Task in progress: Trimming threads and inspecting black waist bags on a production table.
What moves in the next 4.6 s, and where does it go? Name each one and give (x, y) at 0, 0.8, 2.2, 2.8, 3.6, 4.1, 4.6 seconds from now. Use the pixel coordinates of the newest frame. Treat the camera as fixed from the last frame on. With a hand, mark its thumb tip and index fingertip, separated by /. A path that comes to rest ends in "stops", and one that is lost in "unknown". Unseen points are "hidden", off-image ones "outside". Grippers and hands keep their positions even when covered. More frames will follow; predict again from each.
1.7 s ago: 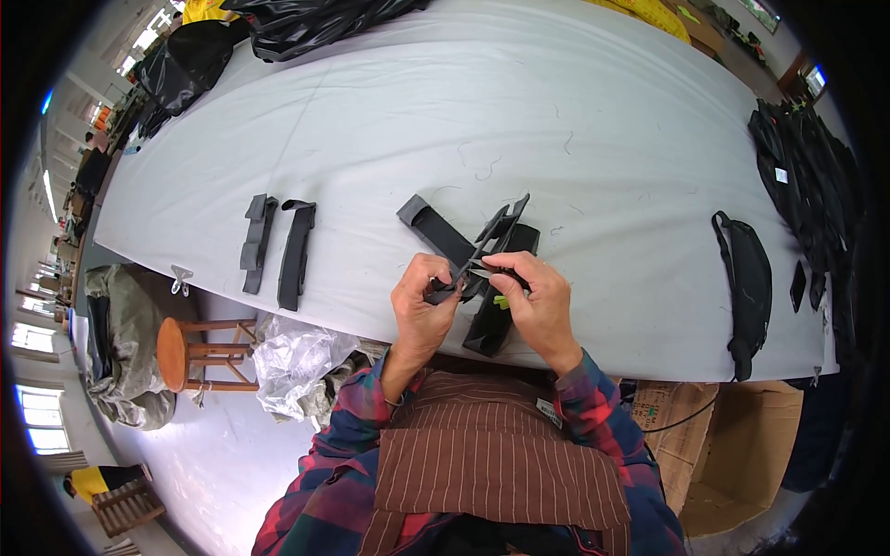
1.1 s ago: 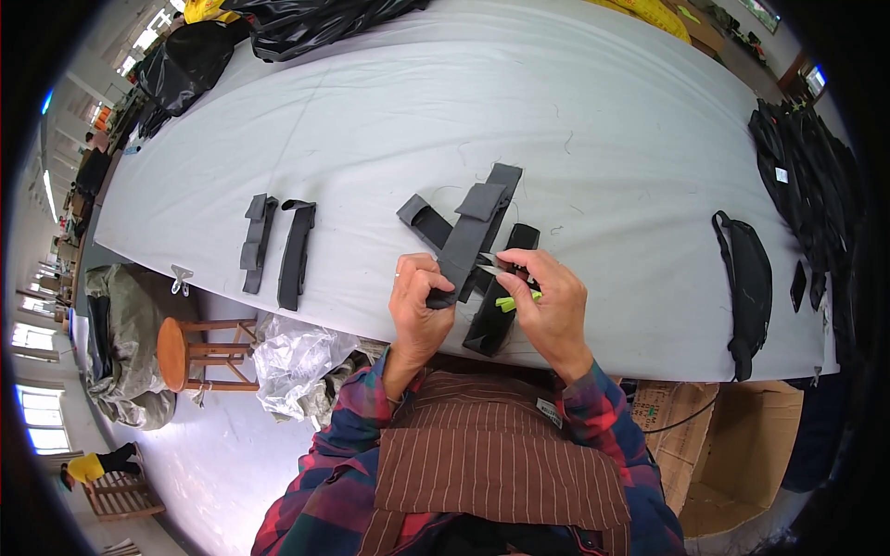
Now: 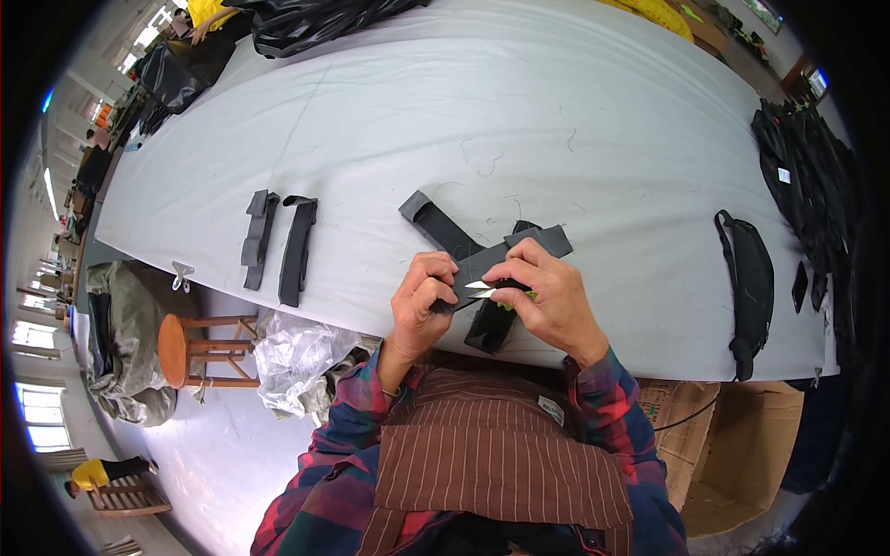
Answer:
dark gray fabric strap with loops: (498, 260) (497, 249) (449, 237) (434, 230) (450, 220) (450, 251) (458, 249)
thread snips with neon yellow ribbon: (498, 288) (487, 275) (507, 261) (504, 286) (517, 286) (491, 330) (506, 288)
left hand: (459, 290)/(449, 296) (456, 299)/(456, 300) (477, 277)/(476, 249) (464, 268)/(457, 237) (473, 283)/(457, 224) (455, 264)/(465, 241) (429, 258)/(472, 255)
right hand: (500, 294)/(497, 278) (485, 279)/(488, 268) (491, 268)/(497, 253) (502, 285)/(507, 278) (503, 289)/(501, 276) (499, 316)/(479, 313) (491, 296)/(495, 266)

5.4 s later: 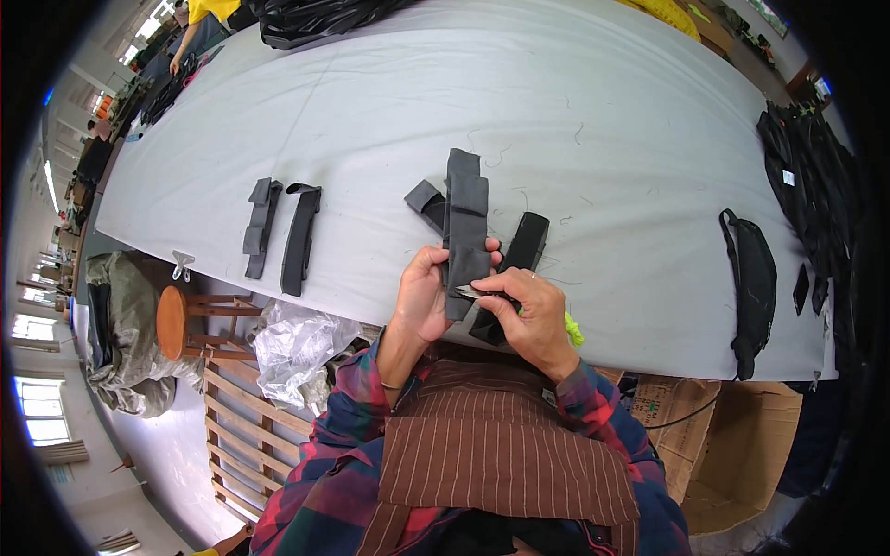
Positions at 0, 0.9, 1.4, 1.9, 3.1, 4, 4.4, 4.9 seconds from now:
dark gray fabric strap with loops: (466, 234) (453, 228) (449, 222) (444, 217) (479, 251) (470, 232) (486, 225) (444, 251)
thread snips with neon yellow ribbon: (488, 295) (494, 315) (484, 307) (471, 312) (504, 274) (501, 257) (509, 258) (527, 274)
left hand: (443, 250)/(483, 237) (438, 243)/(479, 233) (433, 235)/(476, 224) (428, 230)/(466, 221) (448, 249)/(477, 248) (476, 265)/(468, 238) (465, 267)/(481, 238) (465, 271)/(462, 239)
right hand: (479, 298)/(482, 287) (489, 310)/(483, 305) (474, 299)/(474, 291) (473, 301)/(463, 291) (504, 281)/(500, 275) (498, 267)/(497, 246) (497, 267)/(493, 239) (517, 278)/(514, 256)

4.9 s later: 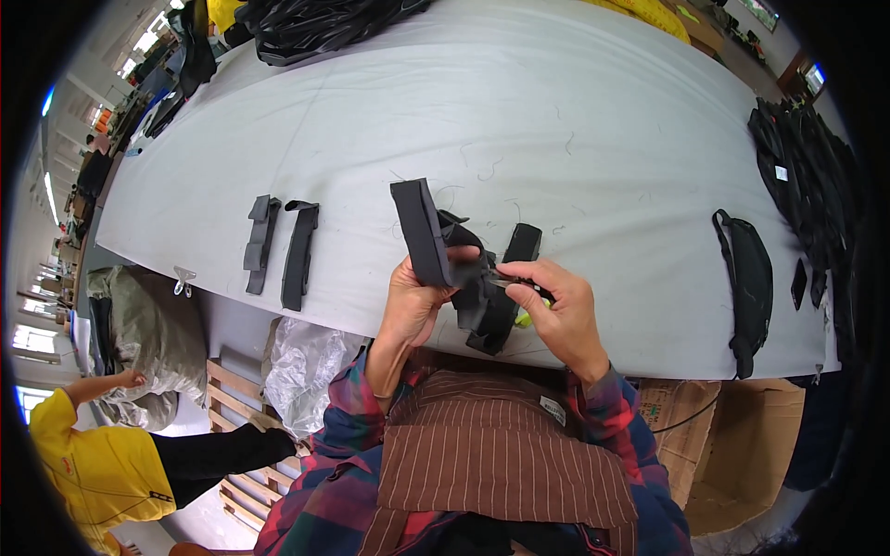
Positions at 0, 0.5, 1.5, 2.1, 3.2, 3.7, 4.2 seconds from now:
dark gray fabric strap with loops: (439, 264) (447, 269) (457, 262) (478, 248) (472, 310) (475, 294) (481, 297)
thread snips with neon yellow ribbon: (520, 284) (505, 287) (512, 284) (517, 278) (533, 269) (504, 317) (518, 262)
left hand: (461, 283)/(456, 251) (460, 280)/(462, 259) (477, 293)/(473, 267) (473, 275)/(458, 248) (487, 293)/(495, 261) (476, 281)/(468, 239) (480, 298)/(482, 274)
right hand: (510, 288)/(507, 267) (503, 289)/(501, 279) (505, 287)/(502, 281) (499, 280)/(503, 274) (513, 274)/(513, 258) (498, 311)/(491, 296) (509, 265)/(505, 250)

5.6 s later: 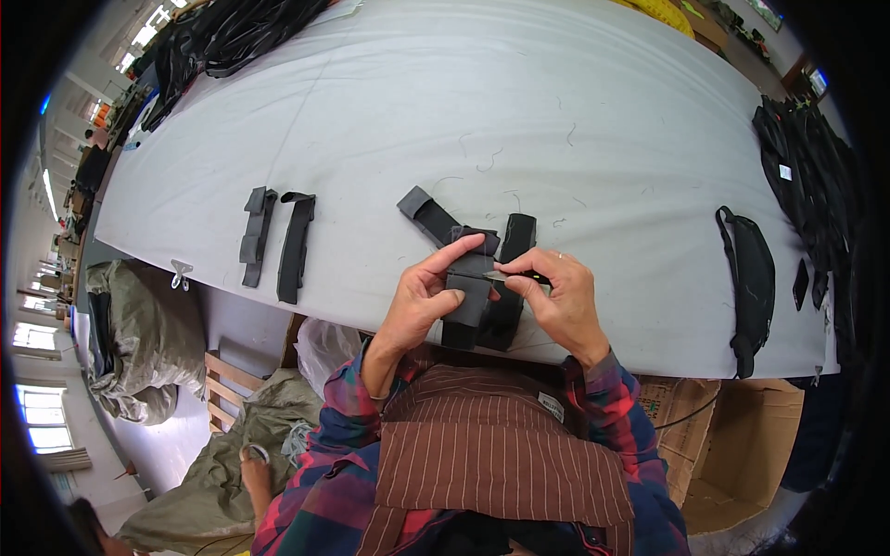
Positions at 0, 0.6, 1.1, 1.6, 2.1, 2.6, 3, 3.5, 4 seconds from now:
dark gray fabric strap with loops: (469, 289) (476, 287) (475, 289) (471, 288) (462, 277) (467, 274) (489, 285) (482, 268) (478, 261)
thread snips with neon yellow ribbon: (516, 277) (496, 278) (496, 278) (519, 255) (495, 289) (489, 304) (519, 248) (540, 262) (532, 263)
left hand: (458, 299)/(480, 238) (467, 303)/(485, 241) (468, 304)/(487, 241) (461, 293)/(482, 242) (455, 266)/(459, 243) (460, 262)/(462, 239) (485, 288)/(476, 236) (477, 239)/(478, 253) (465, 239)/(474, 247)
right hand: (511, 280)/(509, 274) (493, 281)/(496, 274) (493, 281)/(496, 274) (496, 264)/(503, 236) (488, 297)/(489, 282) (481, 308)/(489, 300) (504, 244)/(507, 232) (523, 249)/(523, 240) (525, 259)/(511, 242)

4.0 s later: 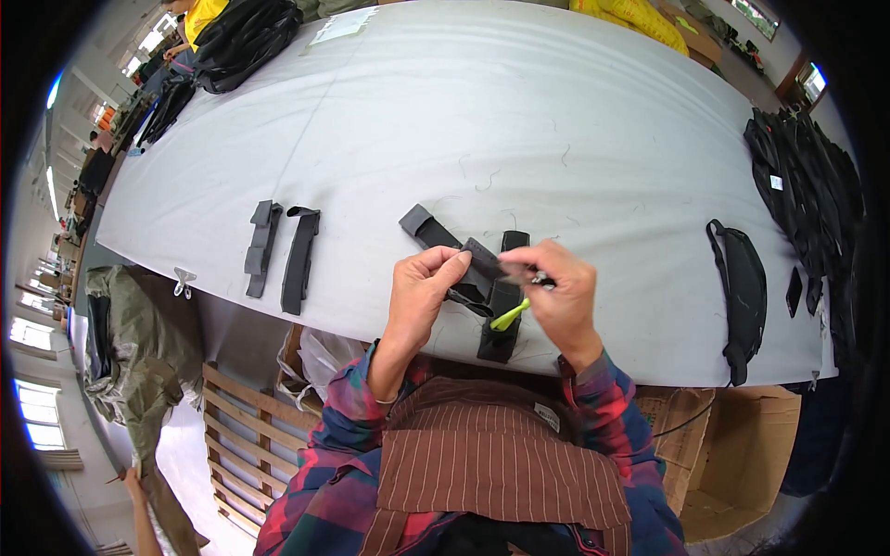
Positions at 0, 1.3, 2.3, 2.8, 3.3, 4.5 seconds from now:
dark gray fabric strap with loops: (477, 275) (477, 290) (457, 257) (455, 260) (455, 262) (439, 256)
thread snips with neon yellow ribbon: (528, 277) (499, 266) (523, 277) (486, 297) hidden (516, 280)
left hand: (465, 255)/(473, 262) (468, 269)/(472, 281) (457, 290)/(455, 278) (466, 292)/(460, 281) (468, 293)/(462, 282) (452, 279)/(447, 274)
right hand: (521, 273)/(508, 257) (507, 268)/(500, 254) (516, 283)/(515, 267) (482, 303)/(490, 296) unknown

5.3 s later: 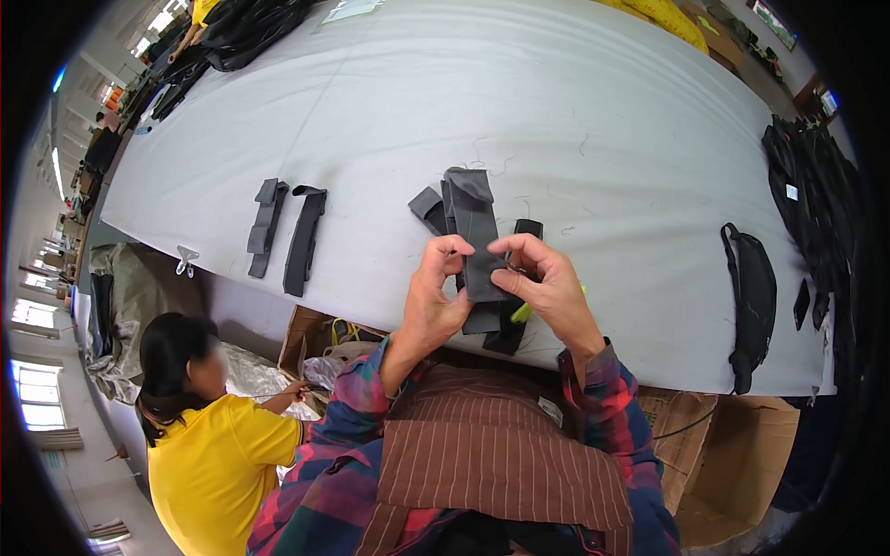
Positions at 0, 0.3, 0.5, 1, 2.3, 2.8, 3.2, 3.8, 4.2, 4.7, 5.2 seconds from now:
dark gray fabric strap with loops: (477, 250) (464, 245) (473, 243) (469, 243) (490, 242) (490, 248) (485, 247) (526, 251) (506, 264) (510, 279) (479, 252)
thread snips with neon yellow ribbon: (520, 270) (497, 303) (502, 298) (522, 254) (507, 263) (522, 256) (534, 251) (583, 195) (560, 206) (551, 208) (491, 283)
left hand: (480, 281)/(468, 253) (458, 260)/(441, 242) (460, 262)/(461, 252) (468, 267)/(460, 251) (483, 285)/(485, 264) (482, 281)/(486, 258) (479, 281)/(480, 263) (501, 293)/(500, 274) (488, 267)/(480, 266) (492, 257)/(492, 272) (450, 232)/(460, 254)
right hand: (494, 277)/(494, 259) (495, 305)/(487, 297) (502, 299)/(493, 289) (520, 261)/(518, 243) (499, 270)/(505, 251) (510, 260)/(516, 249) (515, 259)/(522, 239) (555, 192)/(558, 199) (530, 205)/(532, 212) (520, 207)/(522, 214) (475, 300)/(496, 252)

